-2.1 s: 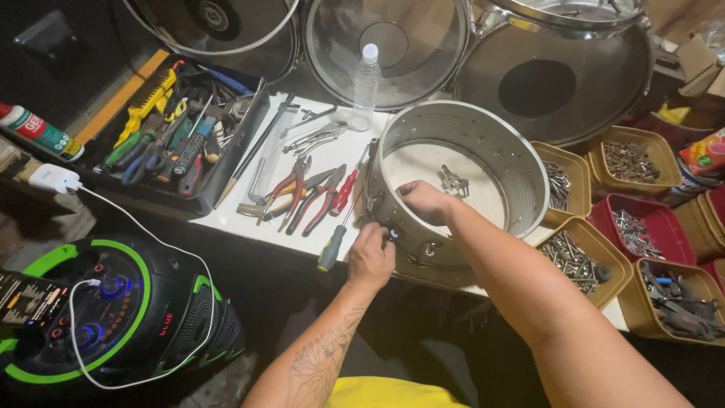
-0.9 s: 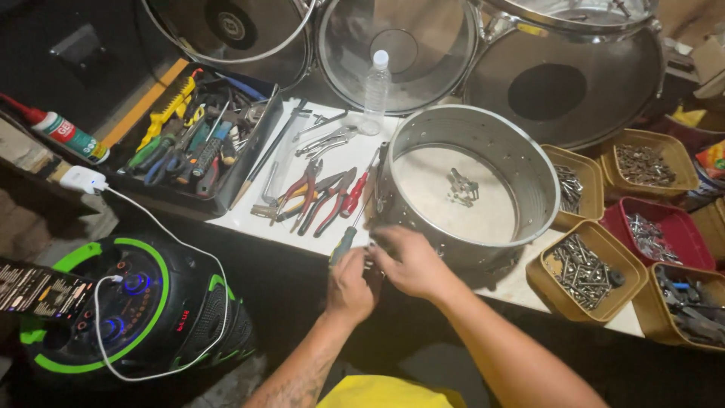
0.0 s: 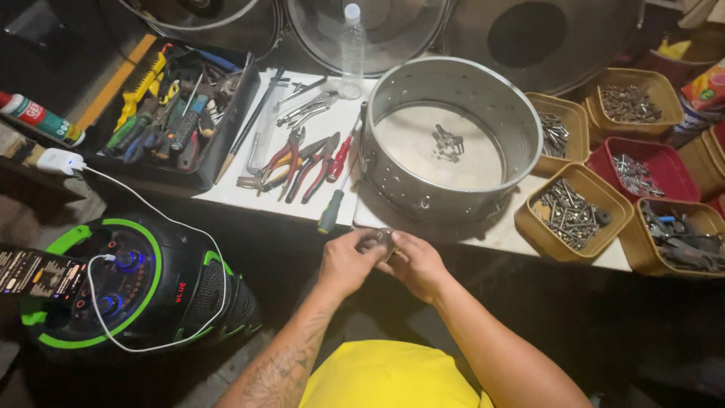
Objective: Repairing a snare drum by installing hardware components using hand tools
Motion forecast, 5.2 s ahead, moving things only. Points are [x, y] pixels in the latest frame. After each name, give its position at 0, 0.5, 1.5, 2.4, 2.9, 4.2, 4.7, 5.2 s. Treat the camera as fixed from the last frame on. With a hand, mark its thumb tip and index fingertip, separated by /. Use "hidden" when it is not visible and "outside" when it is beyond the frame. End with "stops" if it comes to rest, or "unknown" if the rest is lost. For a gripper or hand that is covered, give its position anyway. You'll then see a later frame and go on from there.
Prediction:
chrome snare strainer bracket: [381, 241] [389, 252] [408, 249] [404, 253] [397, 277] [391, 299] [388, 289] [394, 280]
left hand: [382, 251]/[375, 237] [380, 245]/[381, 240] [359, 204]/[354, 197] [399, 256]/[398, 252] [388, 281]/[391, 268] [384, 298]/[384, 300] [386, 288]/[382, 291] [392, 279]/[389, 281]
right hand: [389, 233]/[382, 230] [399, 238]/[393, 242] [421, 236]/[406, 239] [411, 251]/[401, 235] [407, 267]/[395, 266] [556, 242]/[556, 237] [706, 157]/[717, 151] [616, 193]/[615, 186]

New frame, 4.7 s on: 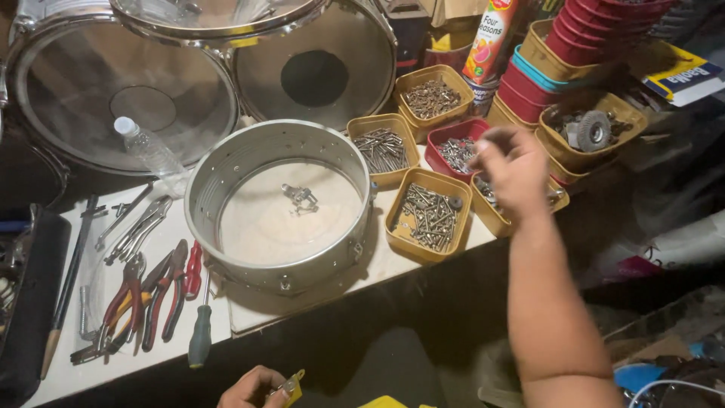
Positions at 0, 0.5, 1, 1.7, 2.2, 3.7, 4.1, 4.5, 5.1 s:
chrome snare strainer bracket: [291, 388] [294, 374] [288, 369] [236, 365] [230, 363] outside stops
small silver screw: hidden hidden hidden hidden [267, 310] [264, 402] [258, 407] [260, 406] outside
left hand: [288, 389]/[285, 394] [292, 374]/[288, 378] [284, 363]/[282, 364] [225, 367]/[224, 356] [223, 378]/[218, 341] [250, 405]/[252, 406] outside/[252, 402] outside outside/[254, 402]
right hand: [477, 147]/[480, 140] [443, 192]/[442, 184] [305, 197]/[301, 193] [277, 202]/[289, 202] [271, 302]/[269, 299] outside/[274, 398] outside/[273, 402] outside/[271, 403] outside

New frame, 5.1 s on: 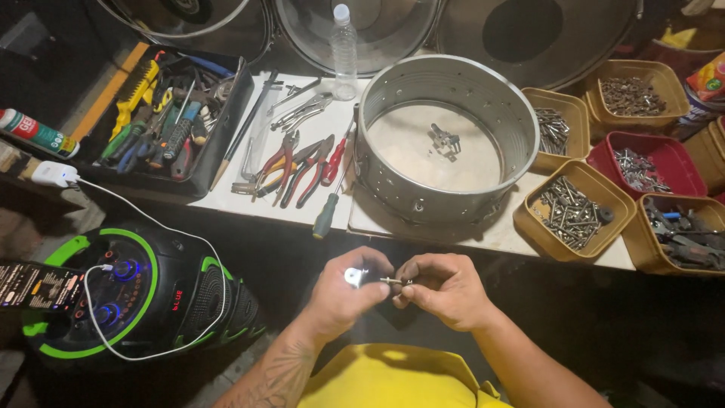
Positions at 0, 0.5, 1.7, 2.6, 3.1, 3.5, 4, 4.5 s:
chrome snare strainer bracket: [357, 277] [355, 277] [368, 288] [372, 289] [385, 278] [387, 277] [371, 273] [358, 278]
left hand: [387, 285]/[390, 277] [382, 285]/[386, 275] [368, 252]/[392, 255] [373, 254]/[396, 257] [380, 259]/[400, 247] [380, 258]/[398, 249] [370, 250]/[392, 244] [387, 277]/[385, 273]
right hand: [404, 292]/[404, 286] [403, 292]/[404, 286] [388, 295]/[382, 280] [388, 295]/[386, 280] [400, 276]/[398, 272] [395, 281]/[396, 270] [398, 280]/[400, 271] [402, 280]/[404, 277]

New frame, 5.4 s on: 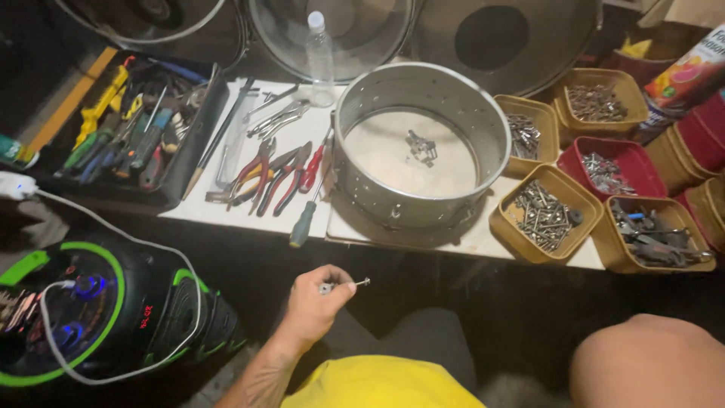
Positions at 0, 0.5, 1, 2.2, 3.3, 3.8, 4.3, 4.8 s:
chrome snare strainer bracket: [327, 288] hidden hidden [343, 228] [361, 247] [366, 248] stops
left hand: [352, 286]/[350, 289] [396, 152]/[392, 152] [395, 167]/[389, 166] [350, 238]/[339, 220] [319, 217]/[319, 213] [321, 214]/[320, 216] [314, 217]/[314, 220] [308, 209]/[307, 213]

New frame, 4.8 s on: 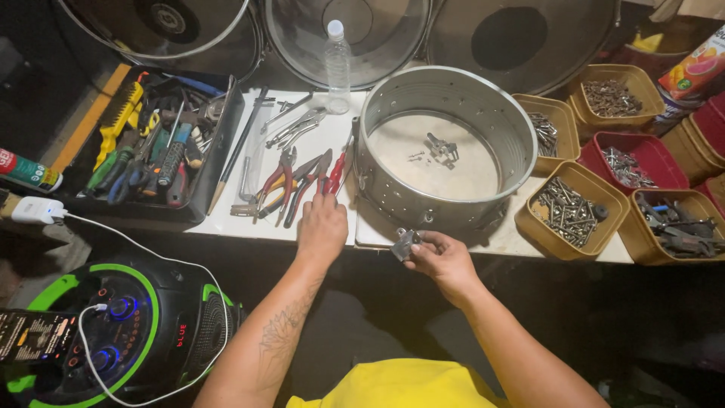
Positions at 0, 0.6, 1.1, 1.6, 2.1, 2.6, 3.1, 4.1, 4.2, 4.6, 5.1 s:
chrome snare strainer bracket: [403, 245] [404, 248] [390, 258] [382, 222] [385, 211] stops
left hand: [340, 213]/[339, 217] [388, 240]/[385, 236] [387, 247]/[378, 238] [376, 219]/[374, 209] [375, 204]/[373, 197] [379, 203]/[374, 196] [380, 205]/[374, 202] [356, 208]/[356, 198] [358, 208]/[360, 206] [359, 219]/[358, 214] [400, 228]/[397, 222]
right hand: [415, 248]/[416, 237] [405, 255]/[402, 240] [399, 259]/[396, 245] [414, 206]/[412, 197] [389, 185]/[387, 183] [391, 195]/[386, 190] stops

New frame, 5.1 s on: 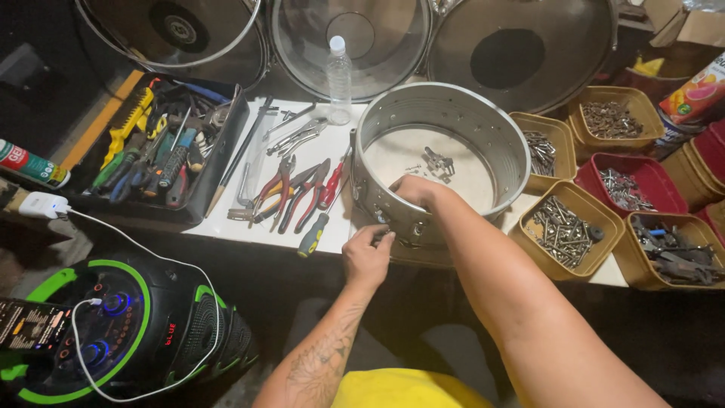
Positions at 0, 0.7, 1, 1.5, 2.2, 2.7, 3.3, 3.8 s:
left hand: [391, 236]/[389, 230] [395, 233]/[393, 227] [391, 236]/[389, 229] [394, 233]/[390, 228] [391, 229]/[387, 224] [415, 259]/[399, 229] [407, 274]/[388, 241] [377, 290]/[366, 262]
right hand: [382, 206]/[383, 203] [380, 205]/[381, 201] [381, 205]/[381, 203] [380, 206]/[380, 204] [385, 201]/[384, 198] [385, 199]/[386, 196] [395, 200]/[389, 197] [390, 171]/[394, 183]

